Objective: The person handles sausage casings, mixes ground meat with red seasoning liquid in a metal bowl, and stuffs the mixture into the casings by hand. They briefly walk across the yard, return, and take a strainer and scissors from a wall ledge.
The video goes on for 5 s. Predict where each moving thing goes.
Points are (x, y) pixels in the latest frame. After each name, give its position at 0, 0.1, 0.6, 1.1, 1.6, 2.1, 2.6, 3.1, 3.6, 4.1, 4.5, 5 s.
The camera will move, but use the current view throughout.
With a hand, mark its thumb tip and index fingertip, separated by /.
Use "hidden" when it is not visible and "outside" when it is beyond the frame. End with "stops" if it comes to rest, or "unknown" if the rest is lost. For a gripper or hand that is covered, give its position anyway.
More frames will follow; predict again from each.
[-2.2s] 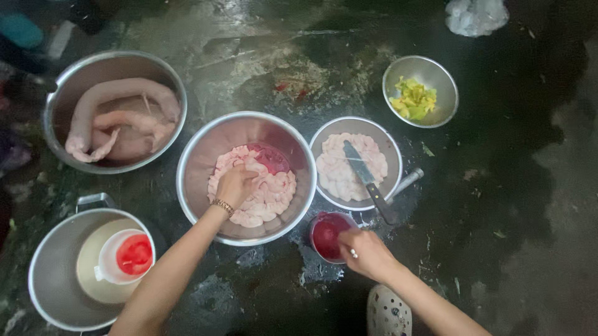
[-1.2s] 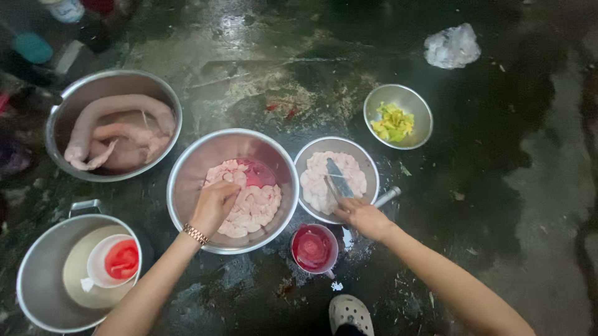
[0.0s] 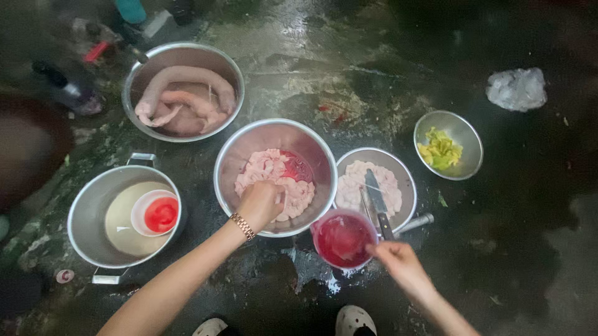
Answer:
translucent purple measuring jug: (344, 240) (344, 225) (333, 160) (347, 136) (352, 122) (354, 112) (358, 102) (358, 99) (363, 90) (368, 78) (371, 76) (379, 58)
pale sausage casing: (278, 194) (279, 193) (277, 177) (272, 172) (272, 170) (271, 168) (269, 168) (269, 171) (268, 169) (268, 167) (265, 171) (263, 168)
left hand: (279, 204)/(282, 198) (278, 204)/(282, 194) (286, 166)/(287, 155) (285, 149)/(289, 128) (287, 140)/(290, 116) (286, 136)/(287, 110) (288, 129)/(287, 102) (291, 127)/(290, 110) (291, 130)/(291, 105) (291, 115)/(295, 95) (294, 113)/(294, 98) (293, 103)/(294, 90)
right hand: (373, 249)/(366, 256) (378, 234)/(370, 239) (361, 147)/(363, 157) (353, 110)/(365, 118) (354, 96)/(367, 105) (352, 87)/(365, 99) (352, 76)/(366, 89) (352, 71)/(367, 84) (353, 61)/(370, 75) (354, 47)/(375, 60) (359, 43)/(380, 56) (367, 20)/(393, 36)

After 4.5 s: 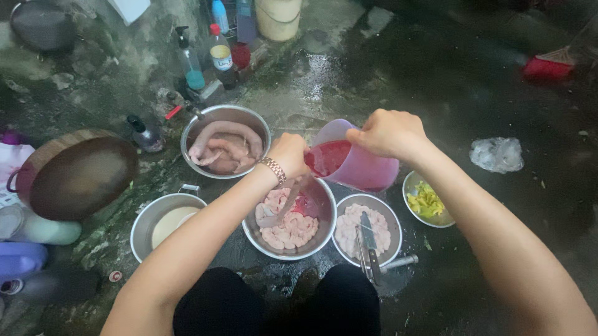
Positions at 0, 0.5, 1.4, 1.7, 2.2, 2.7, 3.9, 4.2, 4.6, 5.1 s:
translucent purple measuring jug: (353, 158) (356, 150) (365, 145) (366, 145) (368, 144) (369, 143) (377, 149) (383, 152) (387, 161) (387, 168)
pale sausage casing: (283, 208) (282, 207) (285, 203) (285, 204) (285, 205) (286, 208) (289, 217) (292, 217) (297, 224) (302, 226)
left hand: (307, 170)/(308, 159) (307, 165)/(308, 156) (305, 165)/(308, 155) (307, 163)/(307, 153) (307, 164)/(310, 153) (312, 163)/(317, 150) (325, 170)/(323, 157) (326, 171)/(325, 159) (336, 178)/(332, 165) (335, 184)/(338, 172)
right hand: (349, 136)/(364, 141) (352, 127)/(370, 133) (355, 121)/(373, 124) (356, 119)/(376, 120) (356, 119)/(376, 118) (357, 117)/(378, 119) (364, 121)/(388, 121) (371, 125)/(393, 123) (372, 135)/(393, 131) (370, 143)/(392, 140)

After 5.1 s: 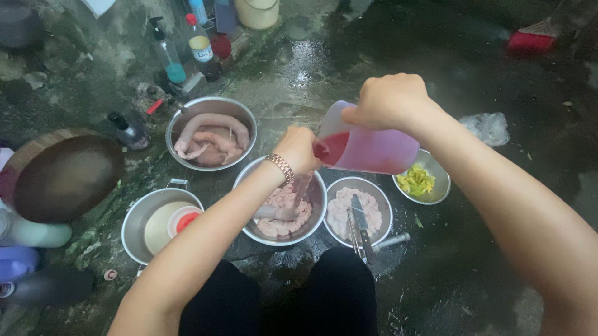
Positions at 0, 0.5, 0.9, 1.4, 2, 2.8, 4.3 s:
pale sausage casing: (291, 207) (292, 209) (292, 210) (293, 210) (296, 212) (302, 215) (305, 216)
left hand: (320, 163)/(322, 151) (317, 162)/(322, 149) (316, 161)/(320, 148) (316, 163)/(320, 150) (319, 167)/(323, 154) (332, 172)/(328, 159) (337, 173)/(333, 159)
right hand: (350, 117)/(372, 113) (347, 119)/(369, 116) (344, 119)/(364, 114) (341, 120)/(363, 115) (343, 123)/(365, 115) (346, 127)/(368, 118) (341, 127)/(364, 120)

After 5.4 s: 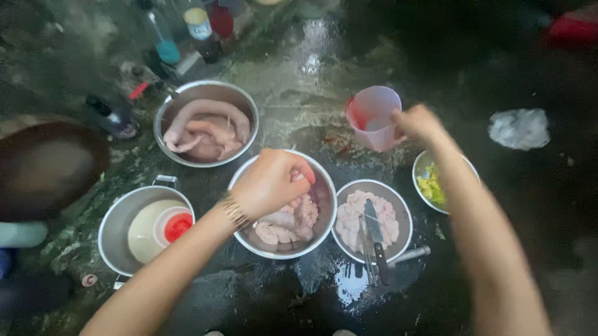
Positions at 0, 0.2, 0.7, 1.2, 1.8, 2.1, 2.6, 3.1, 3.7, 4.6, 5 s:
translucent purple measuring jug: (376, 119) (363, 138) (357, 151) stops
pale sausage casing: (292, 214) (311, 191) (342, 199) (320, 222) (311, 219) (317, 215) (314, 206) (268, 199) (307, 210) (294, 204) (286, 203)
left hand: (301, 183)/(305, 185) (320, 188)/(323, 192) (351, 205)/(356, 207) (324, 160)/(328, 160) (316, 200)/(318, 183) (322, 199)/(327, 180) (305, 217)/(311, 195) (290, 195)/(307, 200) (297, 198)/(298, 201) (279, 232)/(280, 238) (269, 233)/(269, 246)
right hand: (391, 111)/(395, 131) (369, 134)/(364, 152) (360, 153)/(364, 149) (325, 175)/(313, 173) (311, 142)/(307, 154) (316, 133)/(314, 148) (315, 139)/(309, 149) (272, 184)/(269, 197) (260, 233)/(255, 247) (262, 231)/(260, 232) (287, 240)/(285, 235)

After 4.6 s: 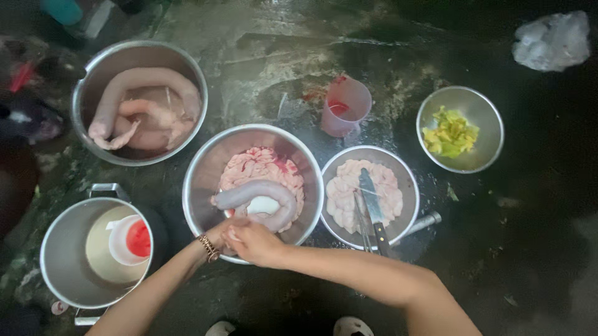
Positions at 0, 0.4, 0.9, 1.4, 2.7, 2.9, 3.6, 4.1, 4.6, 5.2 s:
pale sausage casing: (269, 191) (261, 189) (271, 190) (269, 192) (257, 194) stops
short white string: (370, 193) (370, 193) (370, 193) (362, 195) (261, 231) (254, 228) (258, 224) (263, 226) (260, 226) (260, 231)
left hand: (257, 225)/(260, 233) (246, 228)/(248, 243) (265, 232)/(265, 245) (253, 230)/(254, 244) (252, 253)/(250, 244) (251, 255)/(252, 236) (252, 252)/(248, 241) (251, 247)/(245, 242) (252, 238)/(256, 235) (249, 233)/(256, 234)
right hand: (229, 239)/(229, 239) (267, 237)/(265, 230) (370, 178)/(368, 173) (352, 194)/(353, 190) (259, 223)/(257, 224) (257, 227)/(253, 227) (263, 215)/(261, 217) (267, 210)/(266, 210) (262, 215)/(260, 214) (266, 223)/(262, 222)

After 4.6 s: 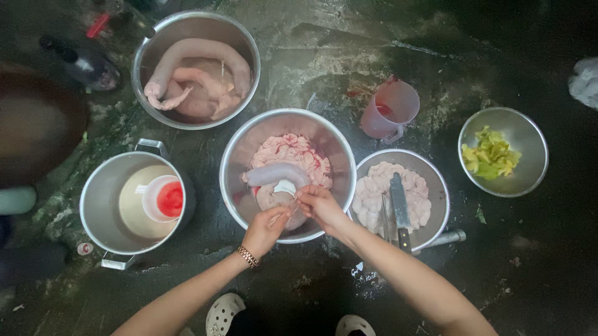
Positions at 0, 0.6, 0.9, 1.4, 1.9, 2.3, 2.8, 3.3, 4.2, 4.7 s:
short white string: (294, 206) (292, 212) (292, 210) (288, 213) (291, 209) (287, 212) (284, 213) (289, 207) (277, 216) (277, 221)
left hand: (289, 215)/(292, 214) (285, 210)/(290, 212) (283, 210)/(291, 213) (284, 210)/(290, 214) (282, 212)/(287, 212) (278, 209)/(279, 211) (276, 212)/(278, 214) (270, 215)/(283, 221) (265, 216)/(273, 214) (253, 217)/(256, 229)
right hand: (300, 195)/(297, 194) (302, 204)/(297, 203) (300, 205)/(297, 203) (297, 211)/(288, 206) (297, 203)/(292, 204) (294, 208)/(290, 207) (289, 214)/(290, 210) (293, 208)/(292, 202) (284, 218)/(287, 216) (293, 220)/(296, 218)

